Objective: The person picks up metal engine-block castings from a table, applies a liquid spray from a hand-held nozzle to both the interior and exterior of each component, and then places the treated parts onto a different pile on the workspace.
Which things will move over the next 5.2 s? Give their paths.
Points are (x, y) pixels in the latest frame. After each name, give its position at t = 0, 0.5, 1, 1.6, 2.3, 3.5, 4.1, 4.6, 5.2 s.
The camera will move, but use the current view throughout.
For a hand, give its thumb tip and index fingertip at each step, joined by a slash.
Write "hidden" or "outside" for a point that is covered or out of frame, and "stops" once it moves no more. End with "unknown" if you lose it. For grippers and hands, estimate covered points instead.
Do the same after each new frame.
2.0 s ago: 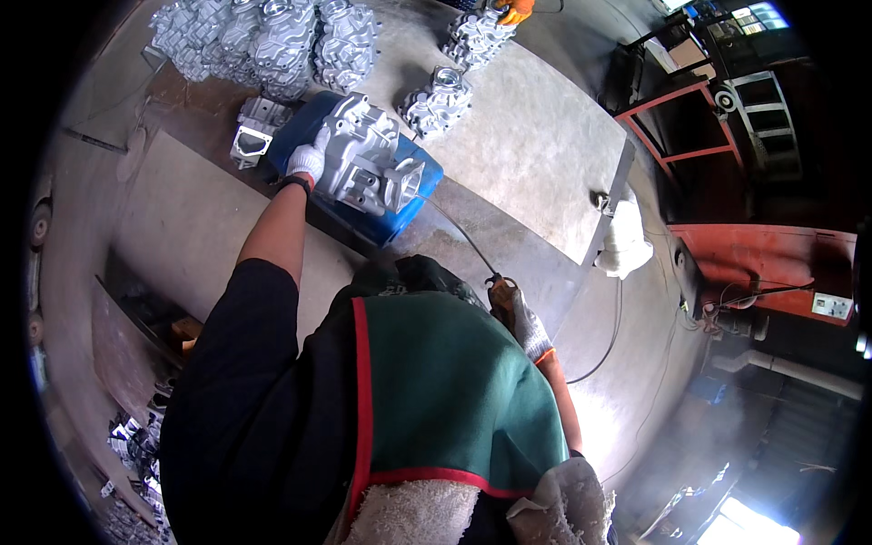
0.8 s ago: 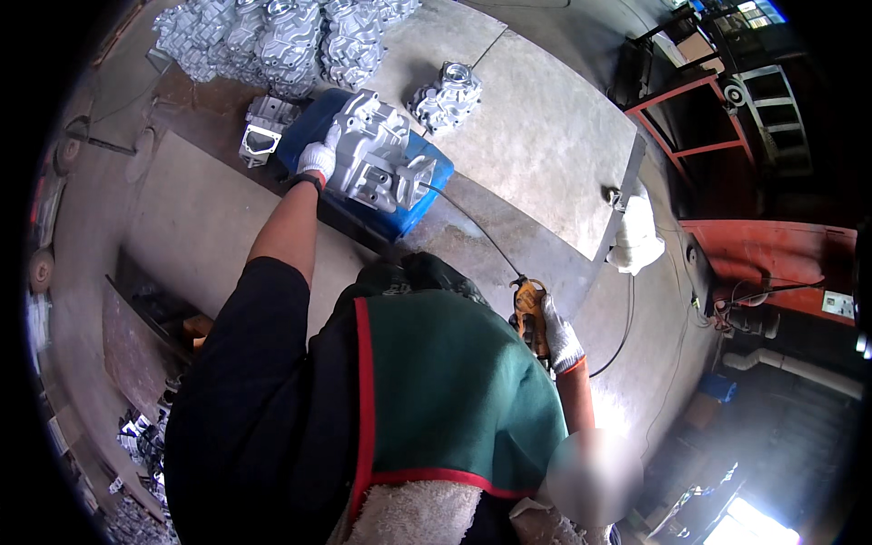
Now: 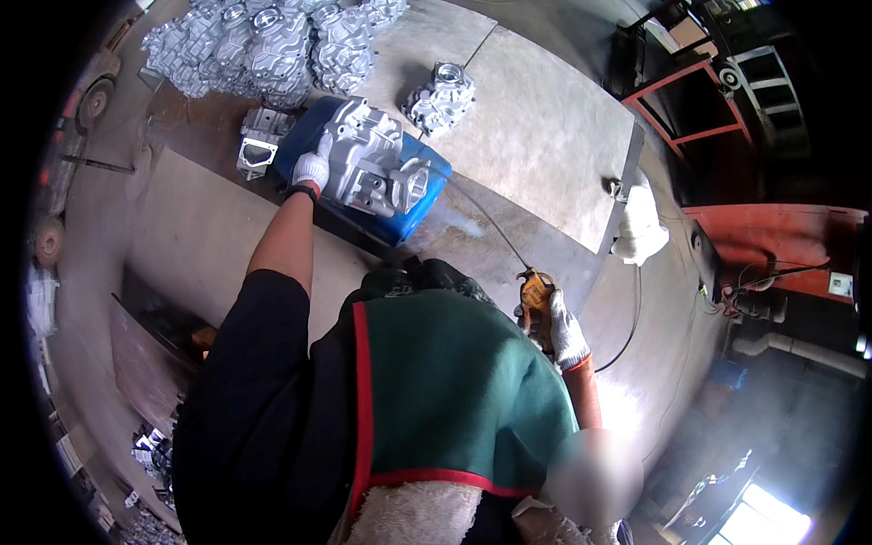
orange spray gun with long nozzle: (535, 293) (530, 304) (527, 283) (527, 283) (528, 305) (515, 289) (529, 274) (523, 228) (518, 298)
silver engine casting: (371, 159) (368, 158) (362, 160) (361, 159) (359, 160) (358, 161) (392, 171) (403, 167) (382, 155)
left hand: (327, 135)/(317, 163) (324, 134)/(314, 164) (322, 133)/(310, 162) (319, 133)/(308, 165) (318, 134)/(307, 164) (319, 135)/(308, 166) (368, 155)/(349, 167) (370, 159)/(368, 158) (393, 131)/(377, 127)
right hand: (556, 290)/(523, 301) (545, 301)/(527, 325) (544, 280)/(517, 299) (543, 279)/(514, 297) (547, 298)/(515, 310) (536, 286)/(509, 289) (555, 276)/(517, 276) (538, 224)/(507, 238) (536, 294)/(512, 314)

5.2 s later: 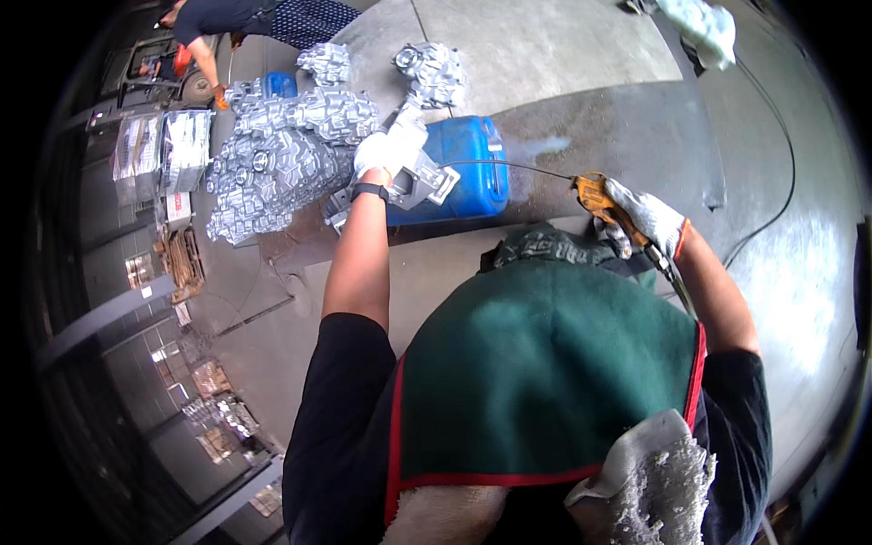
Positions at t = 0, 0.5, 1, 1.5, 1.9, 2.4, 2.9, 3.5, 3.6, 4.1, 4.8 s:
orange spray gun with long nozzle: (594, 195) (577, 202) (569, 202) (565, 190) (565, 190) (571, 199) (555, 206) (574, 195) (611, 190) (589, 190) (574, 198)
silver engine casting: (413, 161) (413, 155) (415, 159) (417, 156) (416, 156) (417, 155) (416, 157) (428, 148) (419, 144) (482, 154) (465, 156)
left hand: (399, 141)/(389, 147) (405, 135)/(390, 142) (418, 137)/(394, 143) (407, 136)/(391, 143) (405, 135)/(390, 143) (405, 148)/(389, 149) (400, 145)/(389, 150) (426, 141)/(405, 143) (438, 142)/(422, 146) (491, 180)/(499, 160) (468, 203)/(462, 204)
right hand: (609, 178)/(602, 215) (588, 188)/(579, 218) (582, 189)/(585, 224) (573, 185)/(579, 224) (577, 181)/(580, 220) (582, 187)/(583, 219) (565, 194)/(570, 226) (586, 186)/(588, 221) (622, 183)/(609, 213) (603, 187)/(600, 227) (588, 203)/(606, 234)

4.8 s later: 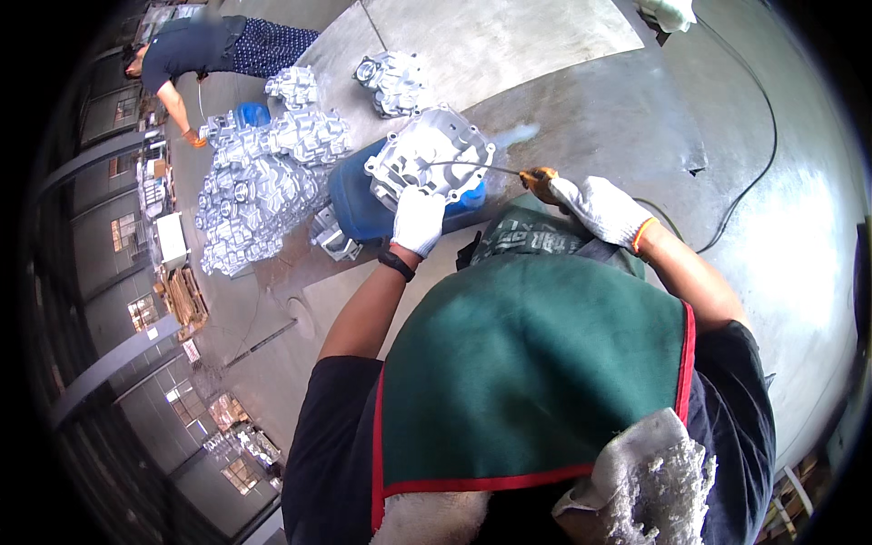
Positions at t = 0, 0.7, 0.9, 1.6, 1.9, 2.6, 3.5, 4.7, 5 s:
orange spray gun with long nozzle: (540, 183) (495, 178) (547, 190) (531, 138) (387, 166) (448, 114) (458, 130) (463, 333) (464, 388)
silver engine casting: (431, 159) (428, 161) (423, 168) (355, 191) (363, 199) (399, 175) (375, 203) (590, 452) (600, 519)
left hand: (440, 205)/(436, 207) (443, 213)/(441, 215) (444, 214)/(444, 214) (417, 198)/(379, 184) (410, 198)/(395, 195) (355, 185)/(357, 180) (363, 206)/(355, 205) (586, 450)/(592, 452) (608, 517)/(612, 512)
right hand: (554, 185)/(580, 213) (508, 180)/(534, 192) (560, 187)/(576, 193) (542, 150)/(563, 140) (382, 164)/(419, 149) (441, 96)/(448, 119) (449, 126)/(492, 142) (440, 346)/(472, 315) (456, 394)/(478, 377)

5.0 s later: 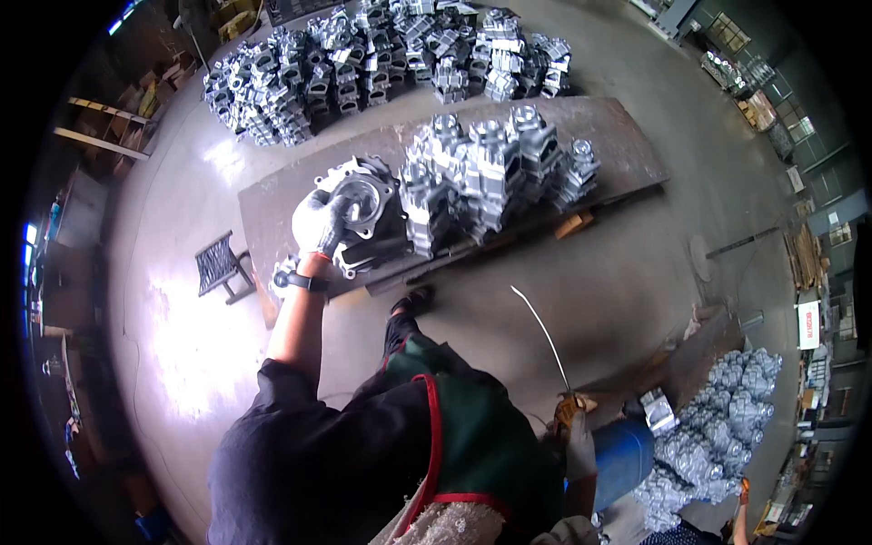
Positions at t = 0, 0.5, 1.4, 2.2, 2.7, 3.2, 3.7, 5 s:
orange spray gun with long nozzle: (570, 410) (510, 374) (546, 395) (470, 531) outside (450, 539) (431, 503) outside
silver engine casting: (357, 211) (360, 139) (384, 157) hidden hidden hidden hidden hidden
silver engine casting: (595, 534) (595, 534) (595, 534) (595, 534) (595, 534) (582, 526) (577, 518) (593, 502)
left hand: (344, 198)/(340, 197) (360, 140)/(357, 135) (425, 142)/(425, 133) (618, 438)/(615, 435) (620, 492)/(612, 490) (591, 520)/(585, 513) (586, 519)/(579, 515) (630, 504)/(637, 498)
right hand: (578, 411)/(555, 418) (528, 353)/(506, 354) (537, 402)/(522, 387) (465, 542)/(463, 517) outside/(509, 539) (450, 543)/(458, 522) (439, 504)/(446, 484) outside

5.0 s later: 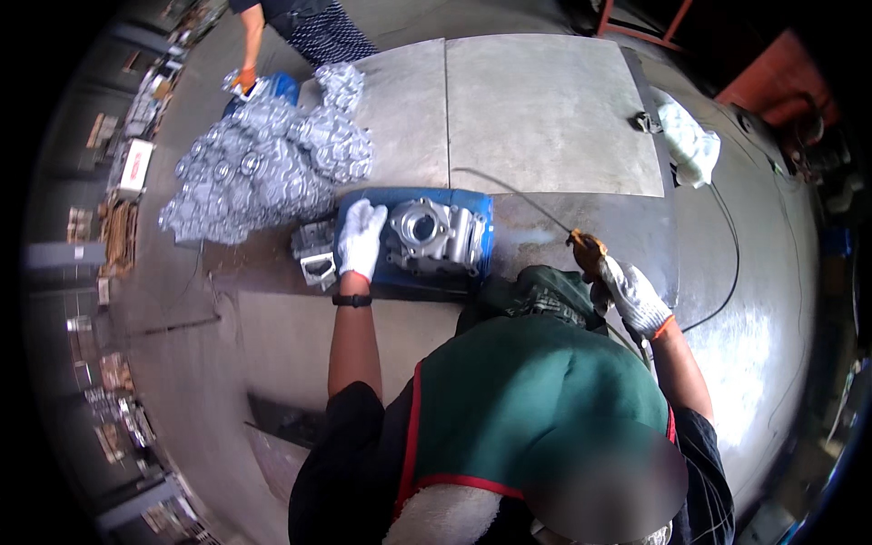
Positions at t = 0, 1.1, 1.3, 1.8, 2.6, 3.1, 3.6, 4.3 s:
orange spray gun with long nozzle: (587, 252) (593, 306) (596, 293) (579, 290) (580, 294) (598, 297) (590, 323) (584, 321)
left hand: (381, 211)/(368, 203) (439, 236)/(410, 218) (434, 255)/(413, 221) (427, 262)/(415, 228) (420, 258)/(414, 230) (431, 261)/(416, 222) (431, 264)/(415, 227) (423, 259)/(412, 222)
right hand: (601, 260)/(590, 281) (602, 302)/(590, 330) (610, 288)/(590, 304) (589, 280)/(577, 299) (594, 288)/(578, 315) (606, 297)/(590, 319) (603, 317)/(589, 337) (594, 315)/(583, 335)

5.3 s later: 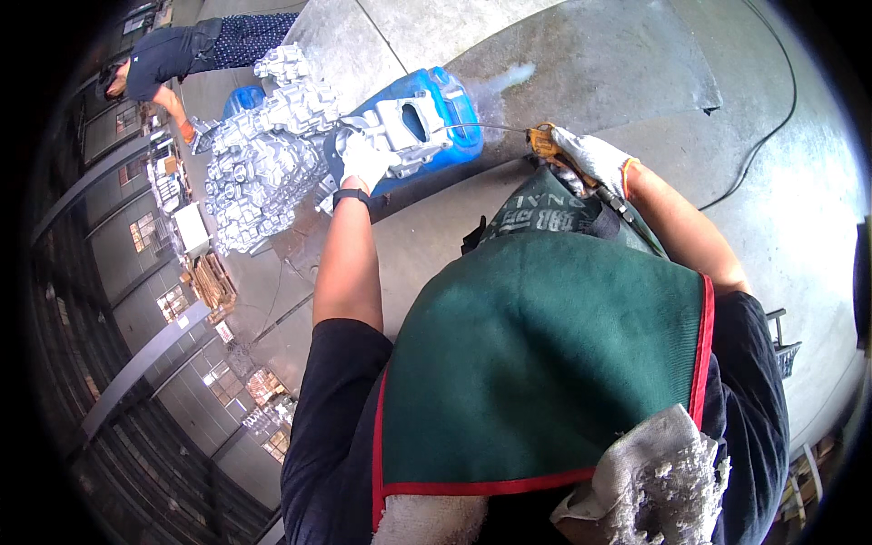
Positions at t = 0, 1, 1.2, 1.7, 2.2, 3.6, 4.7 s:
orange spray gun with long nozzle: (545, 143) (527, 114) (526, 124) (557, 136) (544, 124) (529, 139) (531, 150)
left hand: (393, 160)/(368, 138) (399, 161)/(371, 137) (401, 158)/(373, 134) (372, 118)/(372, 132) (390, 179)/(362, 149) stops
right hand: (554, 130)/(560, 166) (535, 110)/(557, 149) (536, 119)/(561, 160) (557, 125)/(576, 162) (559, 111)/(555, 146) (539, 125)/(539, 160) (542, 137)/(542, 173)

